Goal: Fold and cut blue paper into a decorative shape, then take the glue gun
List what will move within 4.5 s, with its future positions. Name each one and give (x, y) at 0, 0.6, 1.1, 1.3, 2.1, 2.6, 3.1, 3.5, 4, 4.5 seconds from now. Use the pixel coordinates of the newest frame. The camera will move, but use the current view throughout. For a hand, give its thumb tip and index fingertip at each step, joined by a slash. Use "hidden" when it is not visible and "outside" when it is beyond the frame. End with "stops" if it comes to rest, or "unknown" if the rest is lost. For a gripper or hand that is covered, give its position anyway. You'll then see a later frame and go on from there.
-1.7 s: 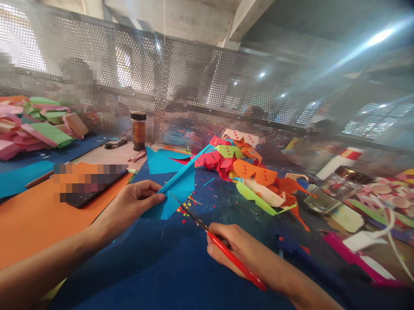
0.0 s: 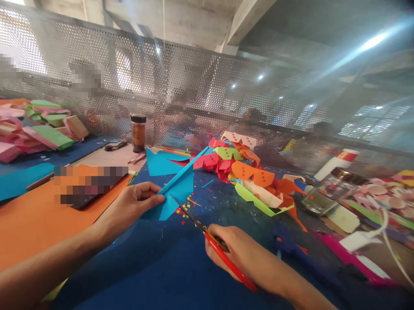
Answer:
folded blue paper: (175, 191) (171, 186) (179, 200) (180, 206) (183, 250) (181, 243) (178, 246) stops
red and yellow scissors: (210, 237) (233, 222) (217, 190) stops
left hand: (168, 195)/(163, 198) (167, 192)/(161, 194) (171, 203)/(165, 207) (171, 208)/(165, 213) (178, 243)/(178, 238) (172, 229)/(173, 233) (169, 231)/(171, 235) (168, 231)/(174, 242) (173, 241)/(180, 249) (177, 241)/(176, 247)
right hand: (211, 250)/(221, 259) (223, 229)/(240, 230) (215, 191)/(219, 188) (217, 190)/(218, 186) (198, 231)/(200, 236) (191, 253)/(194, 244) (185, 263)/(188, 259) (185, 256)/(188, 258) (188, 252)/(189, 257) (190, 252)/(190, 256)

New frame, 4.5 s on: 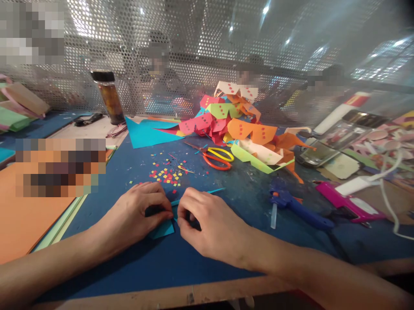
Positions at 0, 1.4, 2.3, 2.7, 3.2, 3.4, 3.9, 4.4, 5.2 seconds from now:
right hand: (184, 219)/(183, 222) (185, 219)/(185, 222) (181, 223)/(178, 224) (189, 230)/(186, 232) (194, 224)/(183, 229) (194, 224)/(184, 231) (190, 222)/(178, 222) (189, 222)/(179, 225) (196, 225)/(183, 235)

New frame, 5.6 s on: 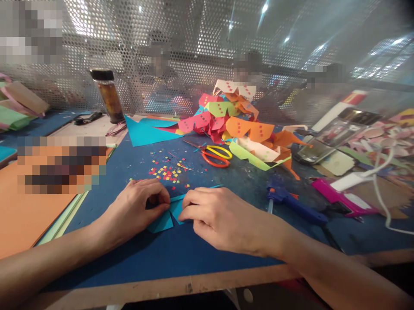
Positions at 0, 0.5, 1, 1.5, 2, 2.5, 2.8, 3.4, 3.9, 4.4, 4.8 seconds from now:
left hand: (165, 203)/(165, 207) (166, 203)/(165, 207) (167, 203)/(165, 208) (166, 202)/(166, 208) (173, 214)/(174, 214) (172, 220)/(176, 222) (167, 215)/(173, 219) (169, 216)/(175, 217) (169, 217)/(173, 218) (169, 218)/(173, 220) (169, 218)/(176, 217)
right hand: (194, 217)/(182, 225) (192, 218)/(178, 223) (195, 218)/(180, 224) (189, 200)/(184, 201) (192, 202)/(198, 202) (194, 198)/(198, 200) (185, 203)/(180, 206) (182, 203)/(179, 207) (178, 208)/(177, 207) stops

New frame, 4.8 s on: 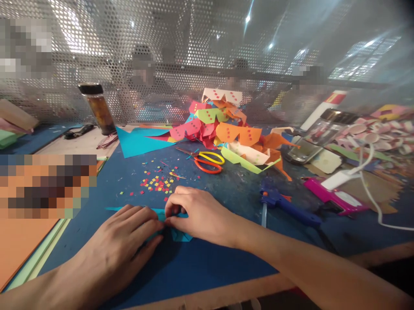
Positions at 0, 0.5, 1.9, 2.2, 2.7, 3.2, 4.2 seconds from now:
left hand: (160, 233)/(167, 231) (150, 239)/(163, 235) (152, 240)/(156, 245) (152, 239)/(159, 243) (155, 241)/(159, 245) (155, 254)/(156, 254) (153, 257)/(158, 255)

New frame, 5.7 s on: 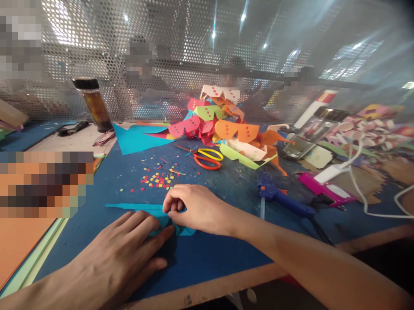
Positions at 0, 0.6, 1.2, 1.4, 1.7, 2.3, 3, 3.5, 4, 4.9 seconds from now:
folded blue paper: (165, 217) (165, 218) (165, 217) (165, 218) (164, 218) (165, 217) (165, 217) (166, 217) (172, 216) (174, 179)
left hand: (165, 255)/(177, 231) (164, 256)/(179, 230) (166, 261)/(176, 232) (166, 260)/(176, 232) (168, 260)/(176, 235) (167, 264)/(172, 243) (165, 251)/(169, 251) (163, 255)/(165, 257) (158, 246)/(168, 240) (140, 187)/(137, 168)
right hand: (175, 214)/(167, 214) (174, 213)/(168, 213) (173, 212)/(169, 212) (171, 216)/(168, 210) (173, 212)/(169, 211) (165, 224)/(167, 211) (166, 222)/(168, 210) (170, 218)/(168, 210) (181, 208)/(182, 207) (180, 173)/(181, 169)

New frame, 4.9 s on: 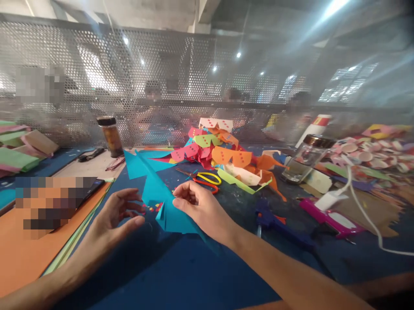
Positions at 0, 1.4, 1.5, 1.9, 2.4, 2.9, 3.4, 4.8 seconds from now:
folded blue paper: (168, 205) (163, 207) (164, 208) (148, 198) (145, 196) (144, 197) (144, 197) (150, 188)
left hand: (139, 212)/(139, 193) (177, 227)/(176, 218) (178, 230)/(176, 219) (161, 213)/(157, 210) (159, 213)/(157, 210) (160, 215)/(155, 215) (159, 215)/(154, 215) (163, 220)/(159, 213)
right hand: (173, 200)/(175, 196) (167, 203)/(173, 201) (166, 204)/(171, 203) (167, 210)/(163, 210) (166, 220)/(159, 220) (162, 221)/(159, 220) (161, 219)/(161, 221) (159, 216)/(163, 214)

